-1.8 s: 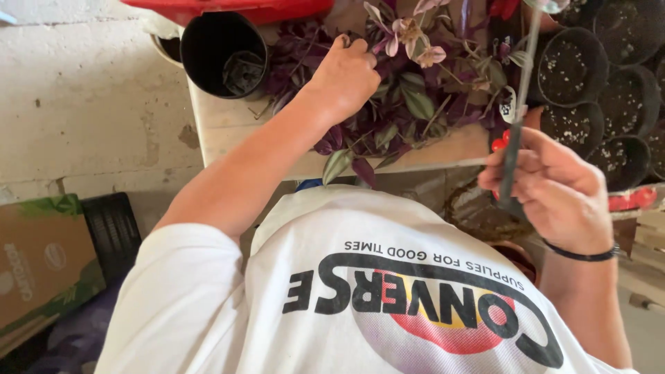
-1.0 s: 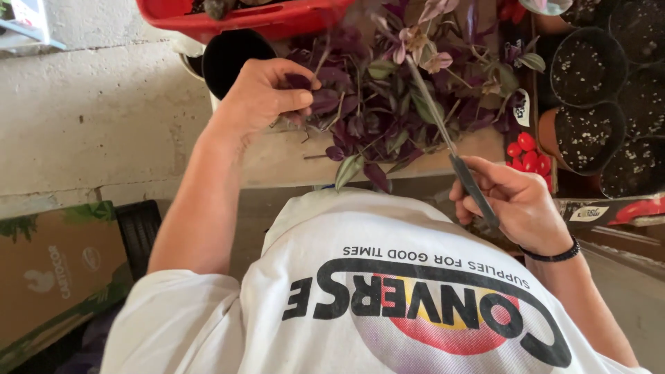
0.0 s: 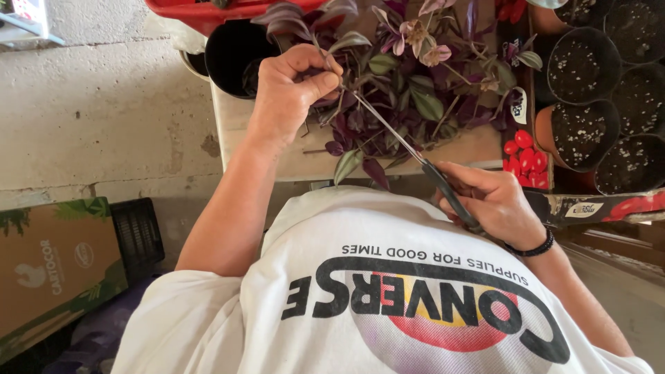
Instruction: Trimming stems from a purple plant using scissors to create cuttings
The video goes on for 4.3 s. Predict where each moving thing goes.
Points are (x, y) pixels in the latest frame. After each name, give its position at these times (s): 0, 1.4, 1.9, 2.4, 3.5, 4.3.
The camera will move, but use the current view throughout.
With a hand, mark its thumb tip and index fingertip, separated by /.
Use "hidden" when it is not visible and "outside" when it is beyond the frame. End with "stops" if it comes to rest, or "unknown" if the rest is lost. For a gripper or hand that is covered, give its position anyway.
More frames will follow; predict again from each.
black-handled scissors: (422, 160) (424, 160) (426, 158) (431, 160) (512, 166) outside
purple and green plant cutting: (318, 48) (312, 52) (318, 56) (320, 57) (425, 88) outside
left hand: (339, 76)/(338, 74) (332, 73)/(323, 75) (323, 62)/(323, 51) (328, 59)/(330, 58) (423, 107)/(427, 101) outside
right hand: (442, 202)/(429, 167) (448, 201)/(428, 176) (445, 195)/(431, 175) (456, 203)/(439, 171) (530, 215)/(528, 176) outside

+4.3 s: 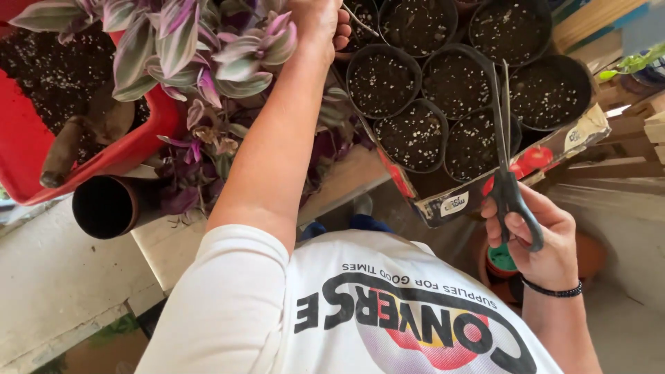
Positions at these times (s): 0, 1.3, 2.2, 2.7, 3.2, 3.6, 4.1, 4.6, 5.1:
black-handled scissors: (504, 166) (450, 133) (291, 197) (237, 224) (246, 232) (261, 204) (272, 201) (265, 205) (262, 217)
long plant cutting with large purple leaves: hidden hidden (162, 214) (176, 209) (184, 203) (105, 221) (74, 232) (91, 231) (89, 233)
left hand: outside/(342, 6) (315, 23)/(331, 32) (181, 239)/(187, 229) (183, 213)/(181, 220) (192, 211)/(191, 212) (111, 220)/(110, 228) (66, 236)/(69, 237) (86, 233)/(88, 233) (85, 235)/(86, 236)
right hand: (511, 218)/(502, 180) (455, 181)/(462, 145) (324, 241)/(302, 208) (247, 256)/(253, 225) (260, 247)/(257, 228) (273, 225)/(274, 197) (294, 219)/(290, 201) (293, 237)/(278, 213) (295, 255)/(275, 219)

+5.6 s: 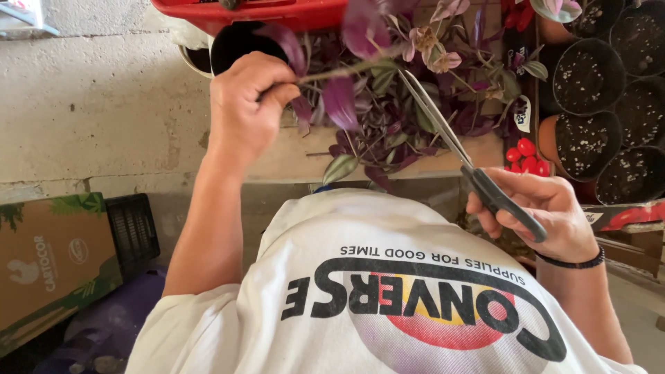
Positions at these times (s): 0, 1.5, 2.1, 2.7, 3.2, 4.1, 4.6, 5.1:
black-handled scissors: (467, 164) (475, 99) (497, 149) (468, 176) (462, 171) (453, 158) (449, 158) (453, 168)
long plant cutting with large purple leaves: (317, 77) (375, 117) (340, 72) (352, 62) stops
left hand: (298, 84)/(294, 86) (365, 107)/(361, 121) (329, 64)/(327, 65) (336, 49)/(333, 54) (343, 59)/(340, 61) (351, 63)/(346, 78) (348, 65)/(341, 83) (353, 72)/(349, 87)
right hand: (506, 217)/(481, 170) (429, 136)/(450, 101) (524, 204)/(498, 151) (499, 228)/(475, 183) (489, 220)/(466, 179) (474, 206)/(473, 166) (469, 204)/(467, 166) (476, 211)/(468, 172)

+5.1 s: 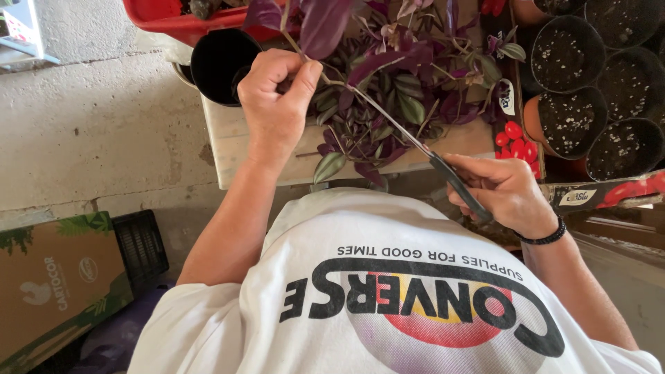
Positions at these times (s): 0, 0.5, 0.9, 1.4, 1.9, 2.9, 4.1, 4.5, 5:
black-handled scissors: (429, 154) (426, 152) (422, 155) (415, 152) (459, 124) (444, 101) (388, 175) (430, 134) (407, 144)
long plant cutting with large purple leaves: (312, 59) (329, 58) (330, 59) (325, 59) (311, 61) (329, 95) (337, 108) (317, 88) (322, 96)
left hand: (315, 65)/(312, 80) (337, 70)/(329, 82) (337, 71)/(331, 84) (336, 70)/(328, 83) (314, 62)/(311, 68) (312, 120)/(301, 126) (346, 107)/(339, 114) (320, 91)/(319, 90) (331, 102)/(332, 98)
right hand: (455, 194)/(444, 156) (453, 192)/(436, 159) (451, 192)/(431, 171) (439, 187)/(419, 169) (475, 174)/(454, 132) (390, 117)/(392, 128) (373, 156)/(376, 150) (443, 175)/(424, 141) (427, 190)/(414, 152)

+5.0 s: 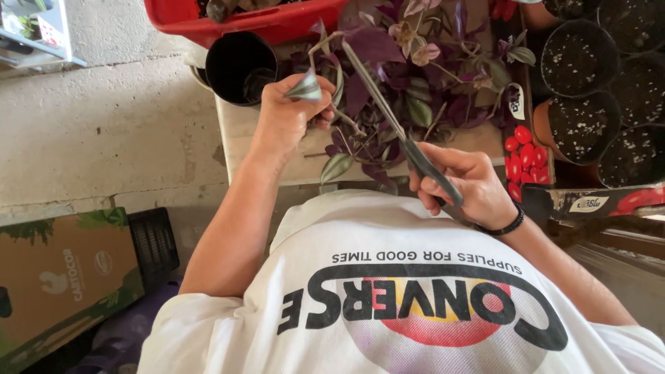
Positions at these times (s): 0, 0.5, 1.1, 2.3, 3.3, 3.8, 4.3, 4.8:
black-handled scissors: (403, 138) (385, 130) (382, 131) (435, 126) outside outside outside (539, 117)
long plant cutting with large purple leaves: (322, 91) (328, 100) (330, 97) (315, 81) (625, 25) outside hidden hidden
left hand: (331, 97)/(332, 93) (338, 102)/(337, 102) (339, 101)/(339, 100) (321, 82)/(322, 71) (637, 28)/(642, 19) outside (568, 47)/outside (350, 121)/(365, 110)
right hand: (423, 185)/(411, 147) (411, 178)/(396, 144) (395, 177)/(389, 141) (448, 176)/(439, 139) outside outside outside (539, 173)/(537, 128)

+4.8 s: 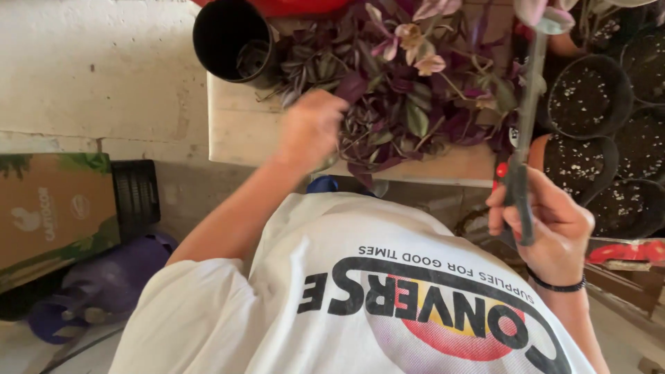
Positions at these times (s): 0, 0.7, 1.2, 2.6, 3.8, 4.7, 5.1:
black-handled scissors: (521, 156) (429, 153) (416, 147) (374, 116) (413, 121) (401, 184) (397, 175)
small purple plant cutting: (322, 60) (327, 47) (284, 32) (306, 72) (322, 85) (283, 53) (287, 54)
left hand: (332, 116)/(350, 108) (320, 60)/(324, 61) (279, 38)/(282, 37) (328, 125)/(333, 121) (338, 102)/(329, 103) (307, 68)/(297, 72) (313, 72)/(299, 80)
right hand: (506, 215)/(516, 166) (422, 200)/(430, 163) (415, 200)/(421, 159) (350, 139)/(350, 116) (379, 140)/(379, 133) (416, 236)/(410, 191) (409, 224)/(406, 184)

